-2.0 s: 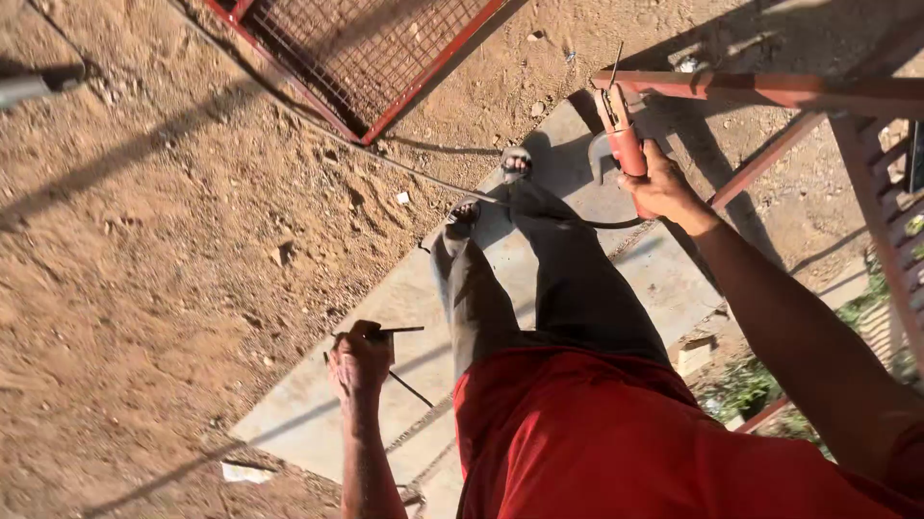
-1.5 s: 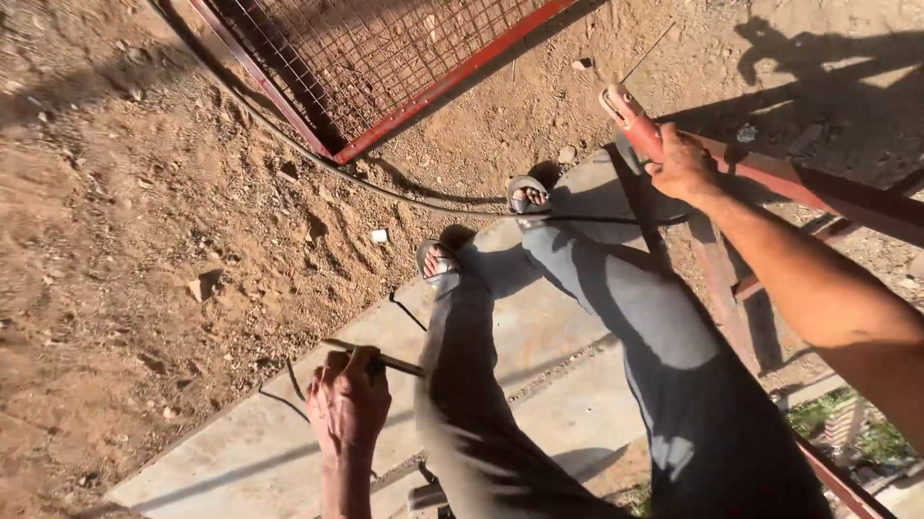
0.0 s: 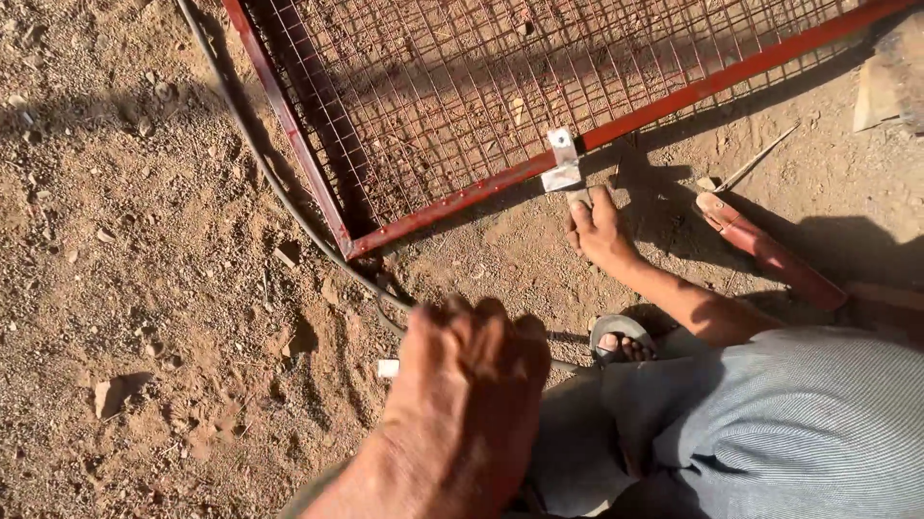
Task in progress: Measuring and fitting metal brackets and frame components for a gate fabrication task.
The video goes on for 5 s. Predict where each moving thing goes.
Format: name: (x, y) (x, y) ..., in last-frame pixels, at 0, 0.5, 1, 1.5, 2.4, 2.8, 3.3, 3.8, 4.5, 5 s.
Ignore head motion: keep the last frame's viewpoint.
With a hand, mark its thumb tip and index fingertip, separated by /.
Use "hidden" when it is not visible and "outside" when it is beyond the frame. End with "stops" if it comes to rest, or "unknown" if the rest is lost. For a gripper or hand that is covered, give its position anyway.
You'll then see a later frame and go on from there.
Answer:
metal hinge bracket: (564, 167) (516, 181) (420, 247) (366, 258) (423, 271) (585, 216) (587, 234) (595, 233) (544, 261) (517, 273)
black safety glasses: hidden hidden (451, 312) (434, 306) (428, 311) hidden hidden hidden (315, 284) (310, 280)
left hand: (511, 408)/(497, 357) (518, 383)/(508, 365) (521, 386)/(519, 369) (521, 379)/(519, 367) (498, 394)/(499, 364) (445, 281)/(434, 286) (604, 241)/(569, 242) (592, 227)/(572, 229) (426, 294)/(393, 284) (425, 299)/(393, 278)
right hand: (574, 207)/(573, 207) (518, 226)/(524, 218) (474, 245)/(477, 224) (452, 247)/(453, 234) (495, 258)/(496, 263) (589, 258)/(584, 270) (604, 275)/(582, 288) (600, 263)/(585, 284) (567, 277)/(567, 294) (559, 269)/(548, 259)

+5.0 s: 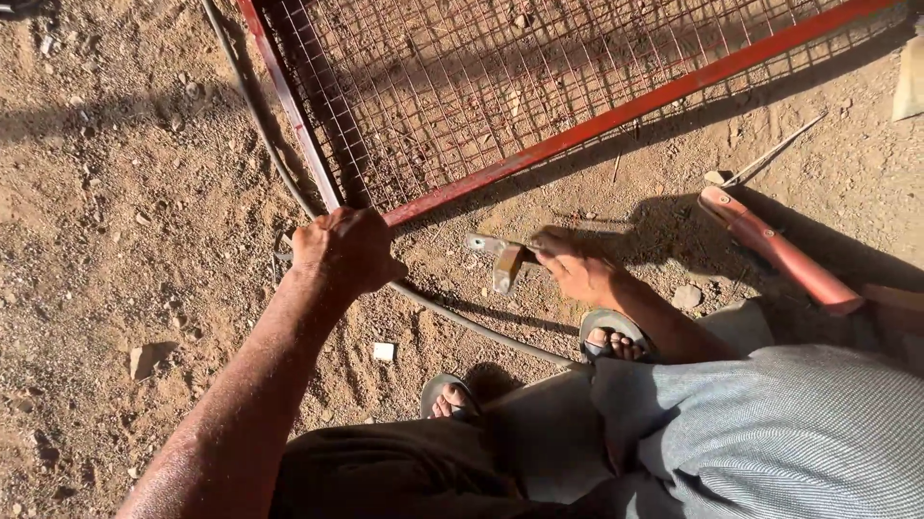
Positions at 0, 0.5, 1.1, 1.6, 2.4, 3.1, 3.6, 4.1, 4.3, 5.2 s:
metal hinge bracket: (504, 259) (513, 227) (530, 221) (535, 203) (506, 193) (506, 199) (494, 206) (498, 202) (499, 201) (505, 195)
black safety glasses: (286, 252) hidden hidden (423, 209) hidden hidden hidden hidden hidden hidden
left hand: (397, 276)/(367, 255) (445, 267)/(412, 253) (491, 262)/(501, 241) (498, 235)/(500, 234) (492, 221)/(487, 200) (497, 205)/(501, 196) (489, 210)/(485, 191) (490, 209)/(481, 192) (491, 209)/(483, 189) (496, 200)/(488, 178)
right hand: (547, 256)/(537, 247) (540, 257)/(536, 265) (610, 205)/(550, 244) (599, 177)/(573, 226) (515, 219)/(505, 203) (587, 141)/(568, 140) (551, 187)/(531, 173) (556, 190)/(537, 182) (561, 187)/(541, 176) (565, 178)/(556, 180)

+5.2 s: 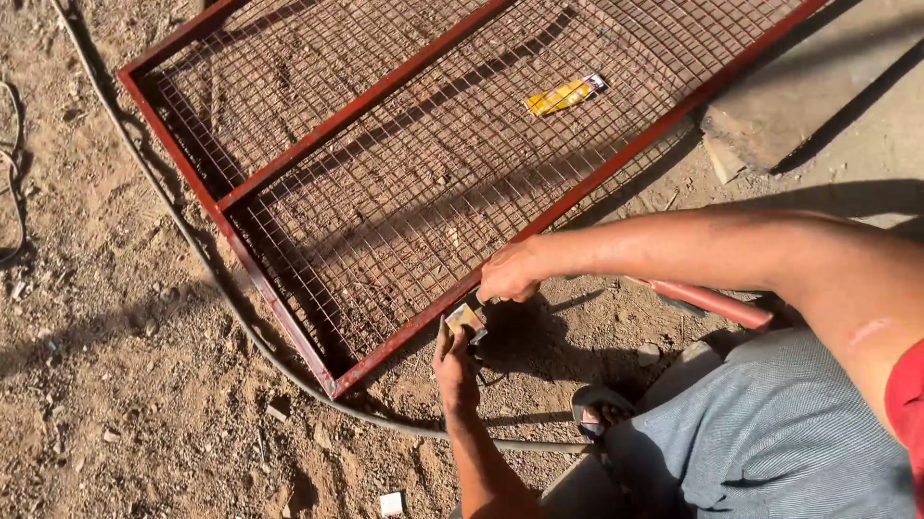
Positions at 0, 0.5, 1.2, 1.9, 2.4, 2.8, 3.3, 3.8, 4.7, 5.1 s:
left hand: (460, 328)/(447, 312) (461, 333)/(447, 314) (460, 335)/(440, 316) (462, 333)/(440, 315) (451, 338)/(429, 322) (463, 351)/(442, 335) (458, 333)/(439, 316) stops
right hand: (511, 294)/(504, 298) (510, 292)/(503, 298) (511, 291)/(497, 301) (510, 289)/(496, 296) (503, 279)/(481, 297) (506, 276)/(484, 286) (506, 284)/(483, 296) (507, 284)/(497, 292) (487, 289)/(505, 293) (513, 287)/(486, 297)

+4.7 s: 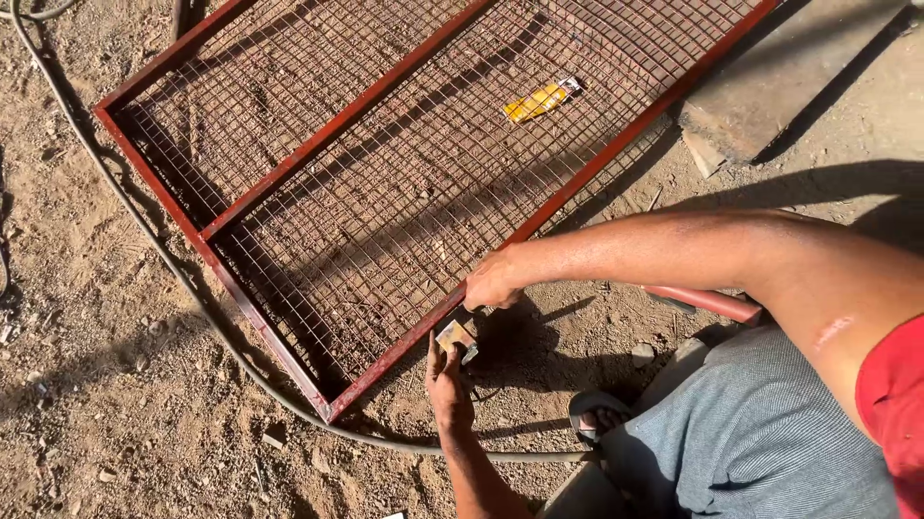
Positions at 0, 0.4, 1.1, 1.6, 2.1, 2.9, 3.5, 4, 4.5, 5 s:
right hand: (476, 302)/(495, 304) (502, 298)/(476, 310) (503, 297)/(483, 307) (500, 293)/(487, 302) (504, 295)/(485, 302) stops

